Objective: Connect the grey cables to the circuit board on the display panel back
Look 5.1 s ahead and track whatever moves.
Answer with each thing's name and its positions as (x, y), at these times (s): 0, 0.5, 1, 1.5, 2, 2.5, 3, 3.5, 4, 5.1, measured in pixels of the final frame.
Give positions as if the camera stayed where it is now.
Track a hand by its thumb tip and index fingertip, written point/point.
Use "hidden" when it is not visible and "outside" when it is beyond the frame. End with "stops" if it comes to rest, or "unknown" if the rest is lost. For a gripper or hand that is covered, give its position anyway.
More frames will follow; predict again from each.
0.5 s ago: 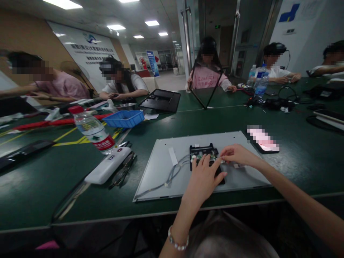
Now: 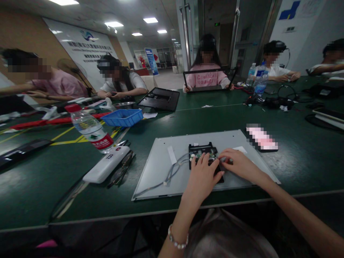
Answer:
long white tape strip: (172, 155) (172, 155) (172, 153) (173, 161) (175, 164) (173, 164) (174, 163) (175, 164) (175, 160) (167, 157)
short white tape piece: (221, 160) (221, 161) (221, 161) (221, 161) (221, 161) (221, 161) (221, 161) (220, 160) (220, 160) (232, 152)
left hand: (222, 173)/(219, 161) (182, 161)/(182, 151) (174, 161)/(177, 161) (180, 169)/(183, 168) (171, 166)/(172, 161) (169, 168)/(172, 161) (174, 169)/(174, 160) (180, 169)/(175, 158) (177, 174)/(180, 170) (175, 218)/(178, 193)
right hand: (224, 162)/(218, 161) (230, 159)/(224, 158) (230, 159)/(224, 160) (216, 163)/(209, 163) (186, 175)/(179, 173) (185, 172)/(179, 171) (183, 174)/(181, 175) (203, 172)/(197, 171) (223, 162)/(218, 161) (240, 155)/(234, 153)

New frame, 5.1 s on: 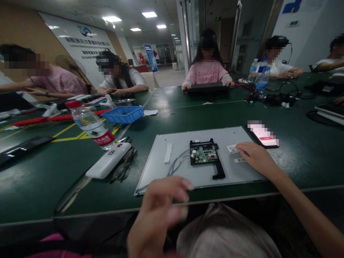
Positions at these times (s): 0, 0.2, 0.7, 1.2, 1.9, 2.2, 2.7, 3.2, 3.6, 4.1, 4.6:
right hand: (241, 151)/(235, 149) (241, 151)/(235, 149) (233, 146)/(227, 144) (199, 141)/(197, 141) (209, 139)/(208, 142) (209, 140)/(207, 142) (237, 145)/(232, 142) (235, 147)/(232, 146) (236, 146)/(232, 145) (229, 141)/(225, 138) (223, 139)/(220, 141)

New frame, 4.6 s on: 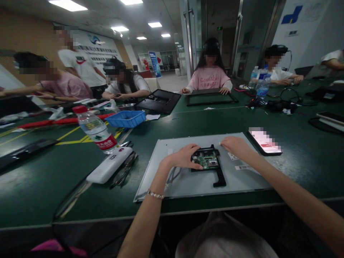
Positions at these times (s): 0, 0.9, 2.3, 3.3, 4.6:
short white tape piece: hidden hidden hidden (233, 154) (220, 161)
left hand: (202, 169)/(202, 148) (202, 171)/(203, 150) (199, 171)/(200, 146) (205, 166)/(202, 141) (219, 171)/(222, 164)
right hand: (224, 145)/(221, 147) (208, 148)/(206, 150) (198, 148)/(196, 149) (239, 155)/(233, 151) (221, 162)/(220, 162)

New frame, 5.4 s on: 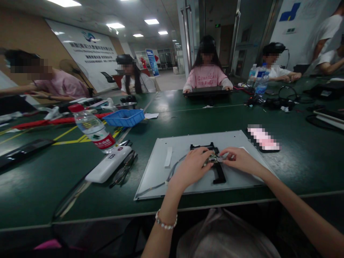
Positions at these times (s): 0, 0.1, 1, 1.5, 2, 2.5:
long white tape strip: (168, 157) (168, 157) (168, 157) (168, 157) (169, 158) (176, 167)
short white tape piece: (220, 158) (220, 158) (231, 154) stops
left hand: (212, 164)/(216, 154) (205, 163)/(209, 153) (174, 165)/(176, 157) (164, 169)/(169, 158) (170, 163)/(172, 164) (184, 167)/(184, 167)
right hand: (224, 162)/(220, 157) (224, 163)/(219, 158) (234, 153)/(232, 152) (239, 149)/(236, 150) stops

